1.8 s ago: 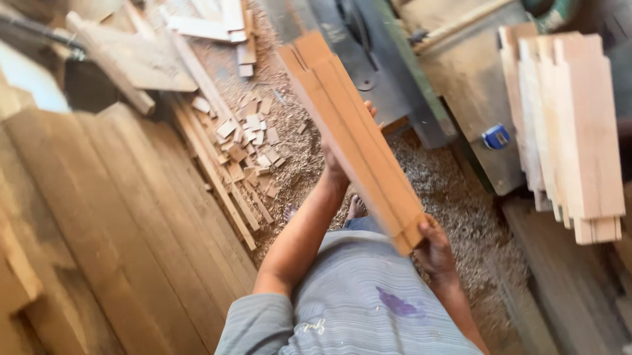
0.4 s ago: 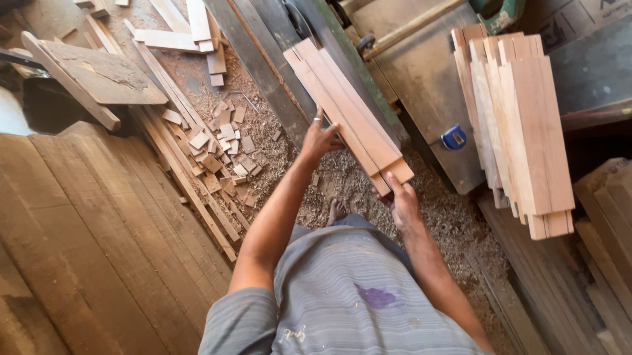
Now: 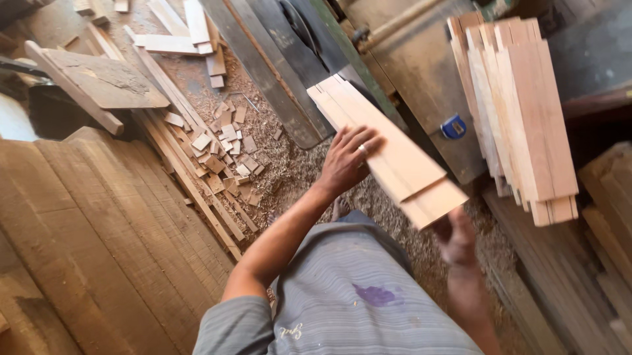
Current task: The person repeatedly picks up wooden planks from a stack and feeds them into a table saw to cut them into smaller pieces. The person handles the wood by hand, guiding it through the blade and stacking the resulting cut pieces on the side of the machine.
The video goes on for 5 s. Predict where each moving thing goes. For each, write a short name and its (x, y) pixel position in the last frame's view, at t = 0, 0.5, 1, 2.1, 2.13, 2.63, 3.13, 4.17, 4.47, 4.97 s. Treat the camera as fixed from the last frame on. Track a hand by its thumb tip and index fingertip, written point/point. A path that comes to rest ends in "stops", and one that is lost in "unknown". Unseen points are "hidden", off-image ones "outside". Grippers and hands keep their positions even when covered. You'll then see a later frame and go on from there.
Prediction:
pinkish wooden plank with tenon ends: (385, 150) (348, 133) (369, 144) (368, 157) (368, 160) (281, 87) stops
long green metal saw fence: (357, 54) (357, 54) (357, 54) (357, 54) (357, 54) (357, 54) (357, 54) outside outside (319, 12)
left hand: (377, 157)/(379, 136) (339, 120)/(339, 122) (355, 153)/(331, 134) (357, 170)/(339, 157) (356, 171)/(338, 159) (301, 146)/(296, 136) (376, 110)/(376, 104) (411, 118)/(409, 116) stops
right hand: (457, 209)/(432, 194) (407, 207)/(400, 201) (412, 210)/(404, 207) (413, 218)/(406, 215) (411, 218)/(403, 217) (336, 172)/(334, 185) (452, 102)/(432, 97) outside outside outside

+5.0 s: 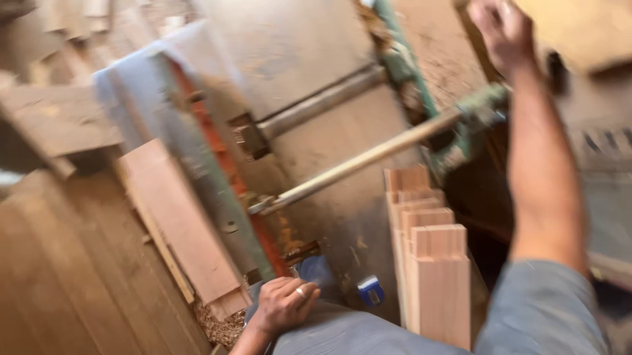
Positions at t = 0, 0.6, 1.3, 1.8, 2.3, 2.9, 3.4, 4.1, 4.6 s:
pinkish wooden plank with tenon ends: (184, 227) (184, 227) (184, 227) (184, 227) (184, 227) (196, 223) (196, 272) (196, 248) (193, 228)
long green metal saw fence: (217, 173) (213, 183) (220, 175) (247, 177) (270, 169) (238, 203) (257, 231) stops
left hand: (318, 290)/(314, 288) (329, 283)/(322, 283) (318, 275)/(315, 271) (336, 279)/(325, 276) (366, 260)/(352, 258) (260, 260)/(202, 244) (199, 346)/(167, 306) (134, 280)/(126, 254) (106, 253)/(110, 245)
right hand: (478, 12)/(479, 15) (514, 134)/(522, 124) (332, 296)/(321, 276) (350, 289)/(341, 276) (369, 273)/(365, 259) (297, 251)/(298, 247) (237, 284)/(233, 272) (209, 245)/(189, 243) (195, 232)/(178, 228)

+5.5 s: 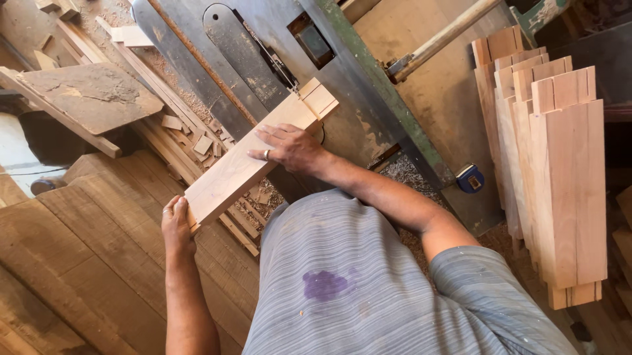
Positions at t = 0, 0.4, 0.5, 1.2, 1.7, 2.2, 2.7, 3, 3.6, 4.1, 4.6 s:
pinkish wooden plank with tenon ends: (257, 158) (253, 152) (254, 155) (271, 182) (260, 167) (258, 161) (248, 182) (155, 197) (285, 169) (271, 176) (263, 163)
left hand: (181, 193)/(180, 190) (179, 196)/(179, 188) (186, 201)/(184, 189) (193, 221)/(208, 216) (180, 207)/(196, 207) (177, 198)/(191, 198) (151, 216)/(179, 211) (179, 225)/(175, 211) (262, 214)/(246, 195) (247, 229)/(241, 188) (239, 218)/(230, 175)
right hand: (265, 146)/(245, 150) (264, 135)/(241, 143) (267, 136)/(243, 144) (301, 202)/(270, 176) (269, 158)/(247, 159) (266, 152)/(245, 152) (278, 178)/(251, 173) (251, 207)/(231, 178) (286, 192)/(286, 201) (286, 169)/(269, 164) (275, 154)/(261, 149)

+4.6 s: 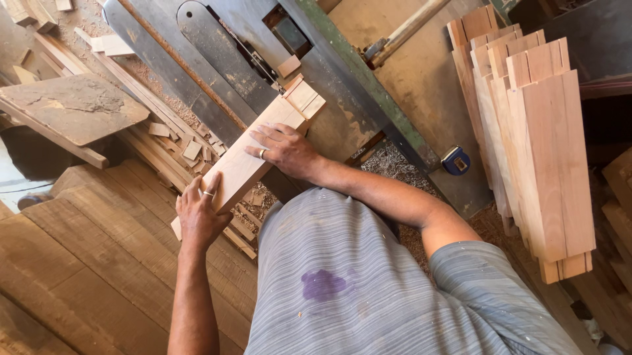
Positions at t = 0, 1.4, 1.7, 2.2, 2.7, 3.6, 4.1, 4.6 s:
pinkish wooden plank with tenon ends: (249, 160) (270, 182) (252, 177) (243, 162) (243, 156) (262, 199) (265, 279) outside
left hand: (230, 217)/(218, 175) (236, 199)/(228, 205) (223, 180)/(226, 202) (215, 162)/(218, 176) (212, 159)/(217, 177) (231, 198)/(236, 215) (275, 287)/(295, 287) outside
right hand: (260, 149)/(246, 145) (290, 197)/(264, 175) (262, 162)/(244, 158) (247, 145)/(235, 142) (245, 144)/(233, 140) (280, 195)/(258, 185) (301, 208)/(287, 201) (262, 219)/(252, 207)

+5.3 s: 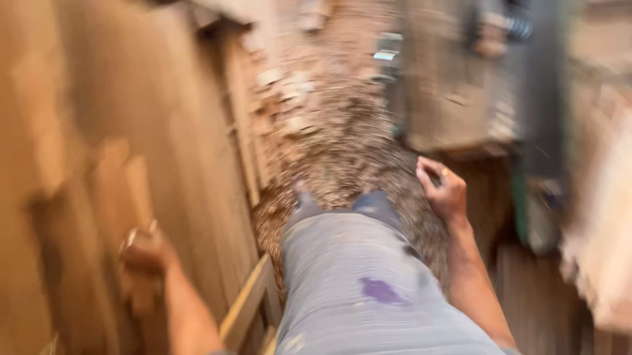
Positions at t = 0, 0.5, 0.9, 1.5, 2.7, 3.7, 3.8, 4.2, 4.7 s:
pinkish wooden plank with tenon ends: (128, 222) (137, 203) (143, 190) (154, 167) stops
tan wooden plank with tenon ends: (607, 227) (625, 233) outside (443, 138) (383, 112) (378, 103) (379, 101) (382, 91) (377, 121)
left hand: (157, 214)/(140, 227) (314, 182)/(304, 171) (343, 177)/(332, 167) (354, 208)/(344, 160) (297, 103)/(291, 104) (294, 90)/(288, 92) (296, 87)/(289, 89) (299, 81)/(294, 84) (293, 123)/(295, 127)
right hand: (422, 171)/(425, 160) (572, 220)/outside outside (454, 141)/(453, 122) (408, 110)/(395, 97) (406, 98)/(392, 87) (407, 94)/(392, 84) (412, 82)/(396, 74) (395, 130)/(384, 108)

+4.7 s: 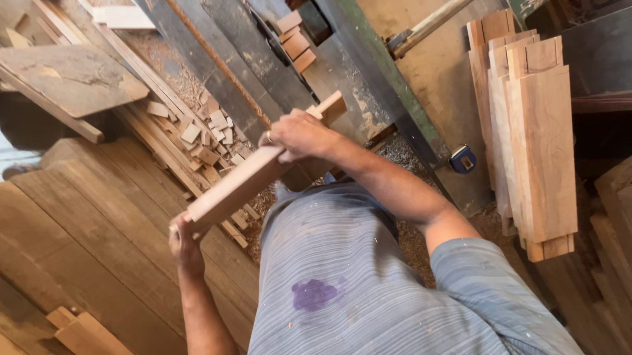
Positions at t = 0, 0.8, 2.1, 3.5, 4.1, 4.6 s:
tan wooden plank with tenon ends: (259, 166) (254, 147) (247, 141) (284, 154) (269, 154) (266, 144)
left hand: (176, 221)/(189, 214) (167, 179)/(181, 182) (162, 176)/(174, 179) (255, 226)/(241, 193) (227, 221)/(224, 183) (222, 208)/(216, 170)
right hand: (281, 163)/(261, 148) (275, 138)/(256, 133) (269, 125)/(248, 124) (284, 171)/(289, 185) (283, 191)/(276, 178) (284, 139)/(264, 134)

